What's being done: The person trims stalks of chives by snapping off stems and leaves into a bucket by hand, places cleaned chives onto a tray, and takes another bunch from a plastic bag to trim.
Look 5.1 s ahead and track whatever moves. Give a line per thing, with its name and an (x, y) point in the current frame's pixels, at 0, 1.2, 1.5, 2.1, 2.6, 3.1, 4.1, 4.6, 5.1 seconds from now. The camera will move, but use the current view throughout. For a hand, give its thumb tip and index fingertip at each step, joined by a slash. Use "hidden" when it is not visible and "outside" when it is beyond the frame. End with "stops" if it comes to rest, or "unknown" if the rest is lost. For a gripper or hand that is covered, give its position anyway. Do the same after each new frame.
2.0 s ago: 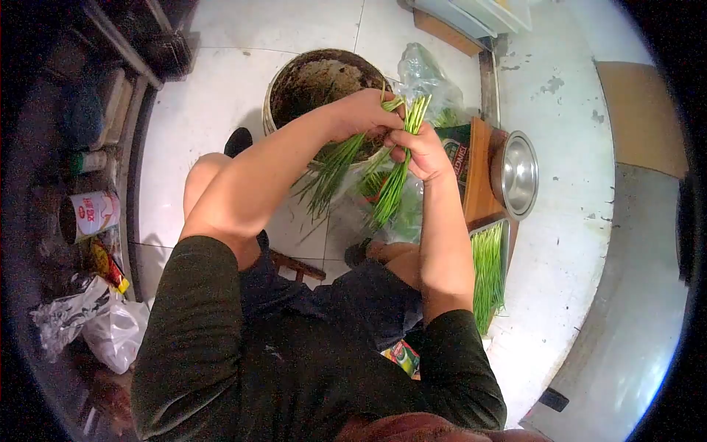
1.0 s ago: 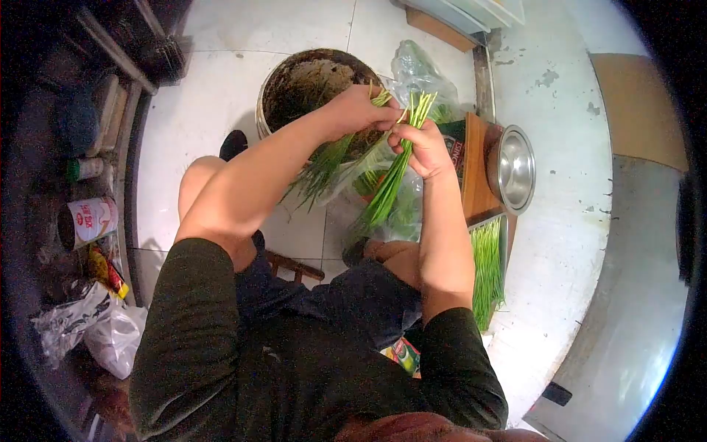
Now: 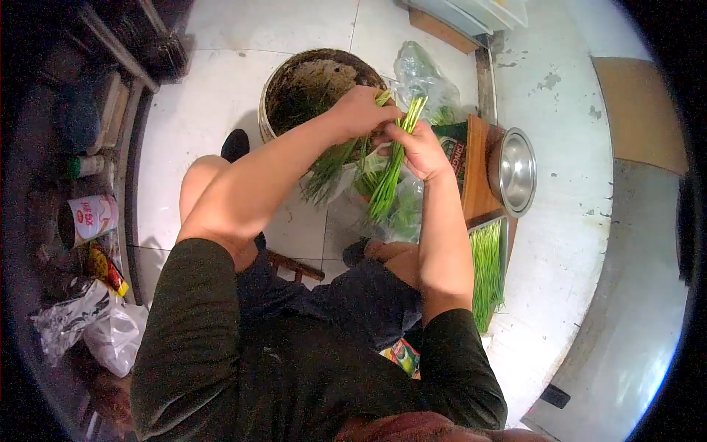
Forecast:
bunch of leafy untrimmed chives: (340, 152) (339, 129) (343, 145) (349, 142) (351, 147) (355, 143) (341, 134) (341, 140) (345, 142)
bunch of cleaned bright green chives: (395, 162) (416, 164) (405, 158) (403, 157) (412, 158) (405, 157) (407, 153) (401, 157) (393, 152)
left hand: (400, 114)/(392, 116) (372, 69)/(365, 76) (394, 103)/(385, 101) (385, 99)/(381, 104) (389, 96)/(384, 101) (384, 86)/(379, 95) (366, 67)/(361, 73) (382, 92)/(374, 101) (382, 92)/(375, 96)
right hand: (388, 127)/(382, 120) (409, 121)/(412, 120) (401, 116)/(400, 113) (395, 118)/(392, 119) (405, 120)/(398, 128) (396, 120)/(390, 127) (397, 120)/(394, 131) (395, 120)/(391, 124) (386, 115)/(382, 115)

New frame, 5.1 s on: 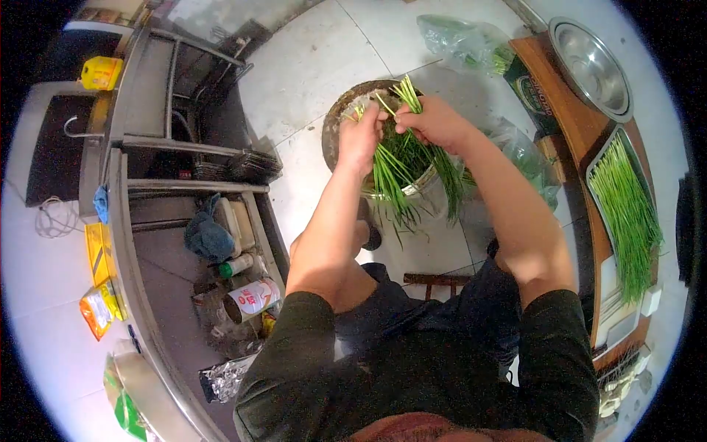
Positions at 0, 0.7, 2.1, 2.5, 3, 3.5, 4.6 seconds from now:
left hand: (379, 107)/(381, 113) (380, 109)/(386, 120) (392, 112)/(395, 114) (390, 111)/(394, 116) (371, 102)/(372, 111) (378, 103)/(364, 106) (392, 103)/(400, 109)
right hand: (400, 122)/(401, 123) (399, 111)/(398, 112) (397, 136)/(396, 134) (397, 118)/(393, 123) (414, 95)/(407, 104) (424, 95)/(420, 93) (400, 126)/(404, 124)

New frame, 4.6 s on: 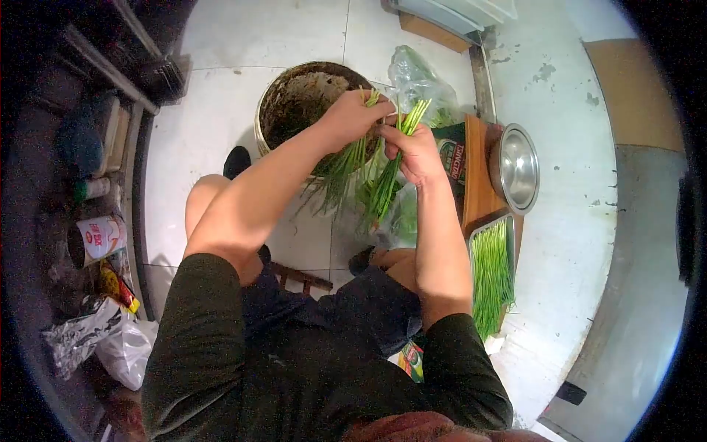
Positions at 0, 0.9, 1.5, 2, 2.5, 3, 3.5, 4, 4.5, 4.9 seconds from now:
bunch of leafy untrimmed chives: (348, 158) (343, 156) (334, 153) (337, 162) (334, 160) (335, 162) (337, 160) (335, 160) (329, 158) (346, 161)
left hand: (394, 107)/(388, 114) (390, 105)/(383, 110) (376, 93)/(368, 98) (395, 118)/(386, 116) (386, 110)/(378, 112) (388, 110)/(381, 113) (387, 105)/(379, 111) (386, 108)/(376, 111) (377, 103)/(363, 110) (392, 108)/(382, 115)

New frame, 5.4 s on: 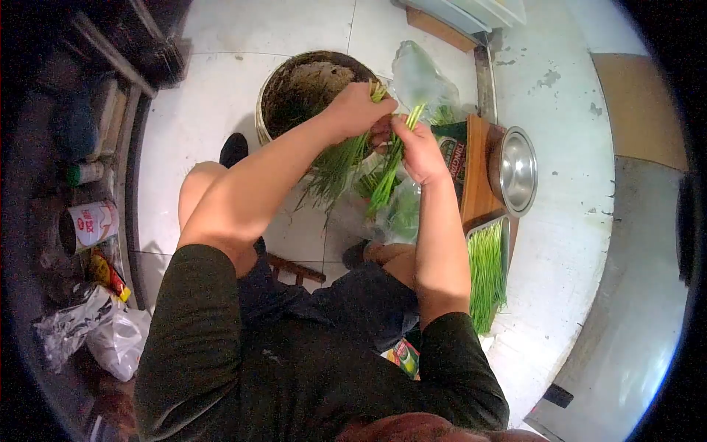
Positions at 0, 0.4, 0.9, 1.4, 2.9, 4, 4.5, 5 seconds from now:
bunch of leafy untrimmed chives: (346, 154) (348, 148) (348, 150) (341, 153) (339, 147) (341, 147) (330, 155) (327, 154)
bunch of cleaned bright green chives: (393, 161) (402, 155) (401, 162) (408, 161) stops
left hand: (398, 106)/(389, 112) (392, 99)/(383, 106) (396, 99)/(386, 105) (391, 106)/(380, 109) (385, 87)/(375, 93) (374, 98)/(378, 98) (379, 109)/(363, 109) (373, 114)/(363, 105)
right hand: (395, 118)/(386, 122) (423, 112)/(412, 117) (390, 123)/(391, 121) (398, 124)/(397, 125) (402, 121)/(397, 124) stops

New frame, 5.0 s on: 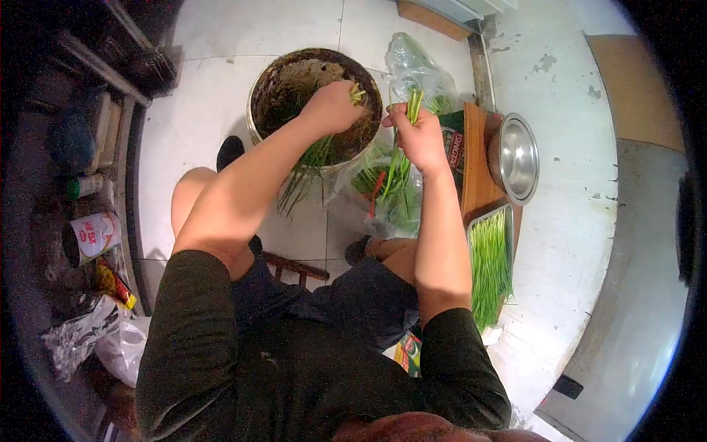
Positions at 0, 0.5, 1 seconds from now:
bunch of leafy untrimmed chives: (318, 151) (322, 150) (337, 149)
left hand: (362, 107)/(352, 99) (365, 100)/(357, 104) (381, 103)/(377, 105)

